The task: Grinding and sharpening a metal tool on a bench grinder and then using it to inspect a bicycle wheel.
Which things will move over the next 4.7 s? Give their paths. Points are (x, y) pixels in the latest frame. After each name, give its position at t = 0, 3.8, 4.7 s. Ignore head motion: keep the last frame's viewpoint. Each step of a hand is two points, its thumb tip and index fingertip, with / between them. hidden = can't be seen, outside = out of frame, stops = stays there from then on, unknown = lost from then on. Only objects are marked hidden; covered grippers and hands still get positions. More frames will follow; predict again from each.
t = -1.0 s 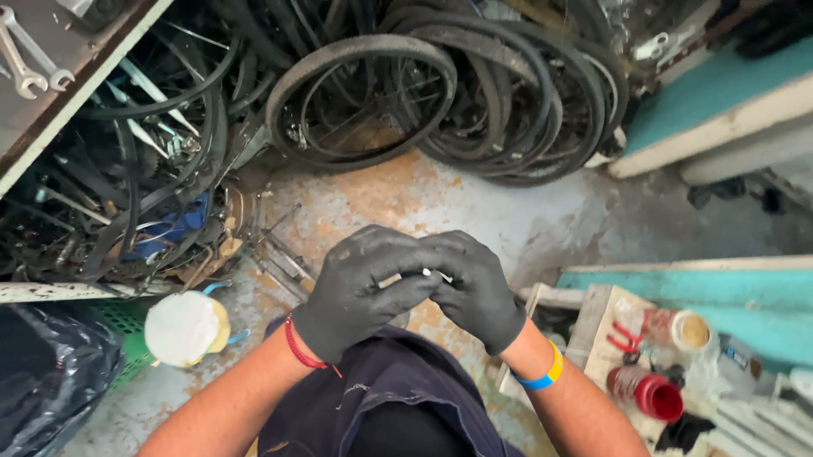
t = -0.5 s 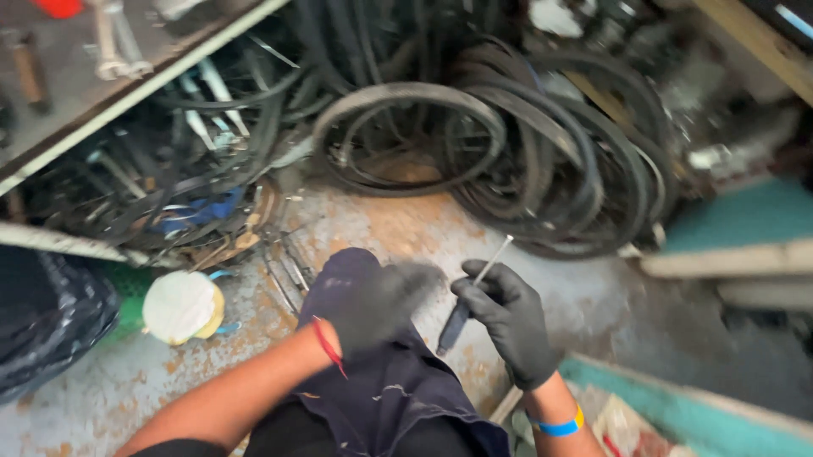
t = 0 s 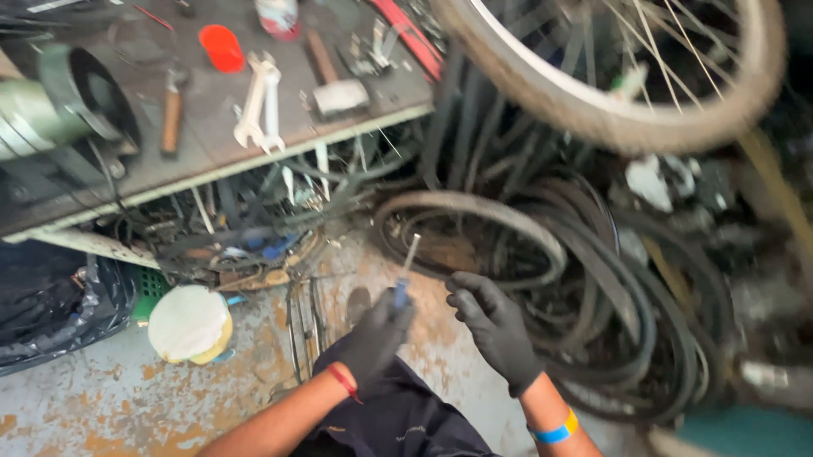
blue-handled flat screwdriver: (403, 284) outside outside
short steel sledge hammer: (335, 86) outside (808, 96)
left hand: (414, 306)/(414, 309) outside (742, 49)/(750, 15)
right hand: (461, 294)/(454, 280) (812, 91)/(788, 84) (789, 101)/(765, 94)

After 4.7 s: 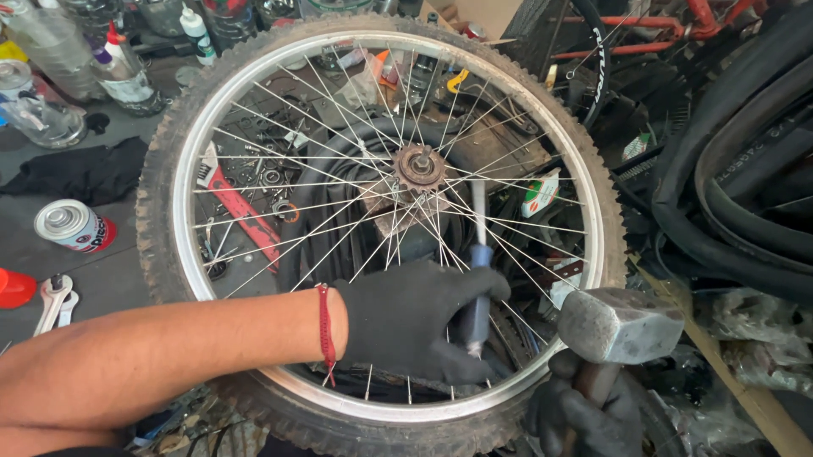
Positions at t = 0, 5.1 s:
blue-handled flat screwdriver: (480, 260) (510, 195)
left hand: (476, 375)/(503, 297) (566, 224)/(554, 197)

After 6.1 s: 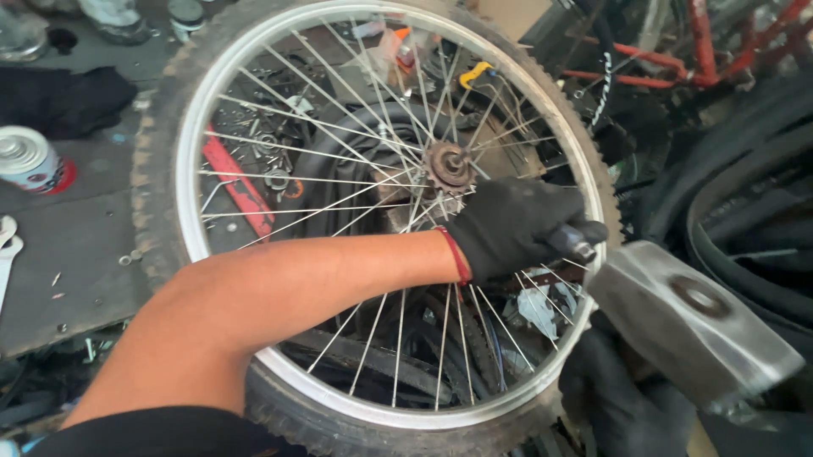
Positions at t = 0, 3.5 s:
blue-handled flat screwdriver: (540, 216) (571, 222)
left hand: (598, 227)/(565, 221) (604, 239)/(627, 219)

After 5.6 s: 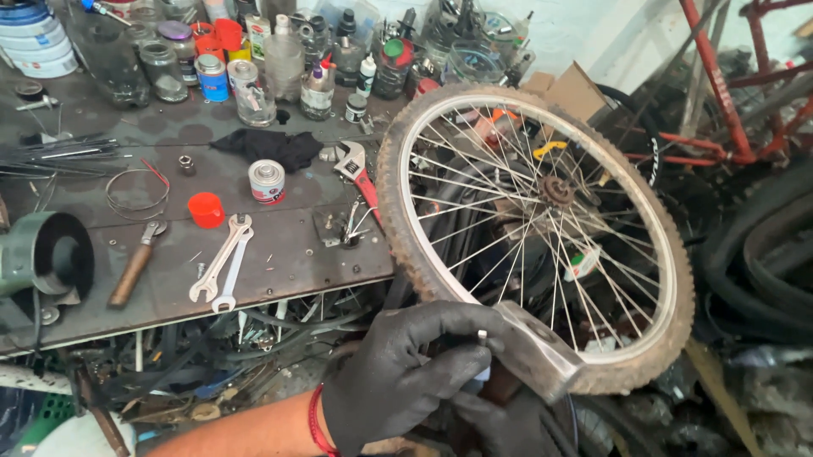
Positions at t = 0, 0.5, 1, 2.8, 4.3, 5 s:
blue-handled flat screwdriver: (481, 362) (414, 358) (431, 386) (698, 339) (630, 233) (628, 221)
short steel sledge hammer: hidden hidden (476, 398) (762, 378) (715, 308) (709, 308)
bicycle wheel with silver rim and knobby tire: (536, 235) (536, 235) (536, 235) (527, 233) (506, 236) (506, 236)
left hand: (482, 350)/(499, 333) (413, 360)/(430, 339) (429, 354)/(446, 319) (623, 366)/(590, 338) (662, 251)/(655, 243) (652, 243)/(673, 214)

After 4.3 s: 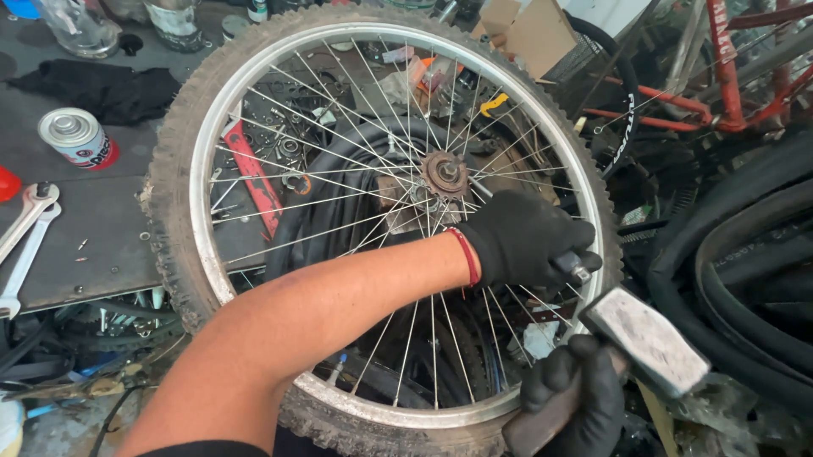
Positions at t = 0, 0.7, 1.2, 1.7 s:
blue-handled flat screwdriver: (536, 234) (539, 215) (545, 213) (546, 216)
short steel sledge hammer: (619, 358) (609, 358) (598, 355) (597, 355)
left hand: (573, 262)/(567, 250) (567, 247)/(595, 212) (580, 244)/(587, 213) (586, 234)/(583, 214)
right hand: (601, 356)/(577, 350) (586, 361)/(584, 354) (575, 364)/(569, 355) (572, 366)/(576, 347)

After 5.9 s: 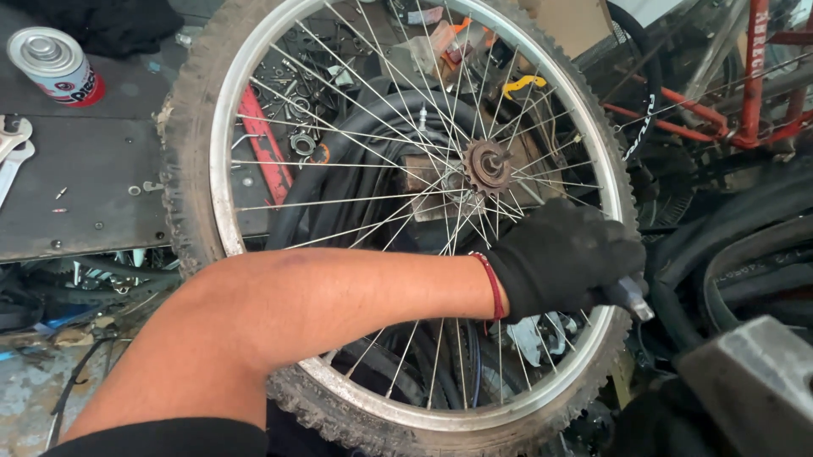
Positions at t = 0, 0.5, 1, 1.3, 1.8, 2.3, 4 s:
blue-handled flat screwdriver: (594, 256) (604, 304) outside outside outside outside hidden
short steel sledge hammer: hidden hidden outside (6, 330) (88, 185) outside hidden
left hand: (628, 300)/(633, 261) (633, 337)/(618, 283) outside outside outside outside outside

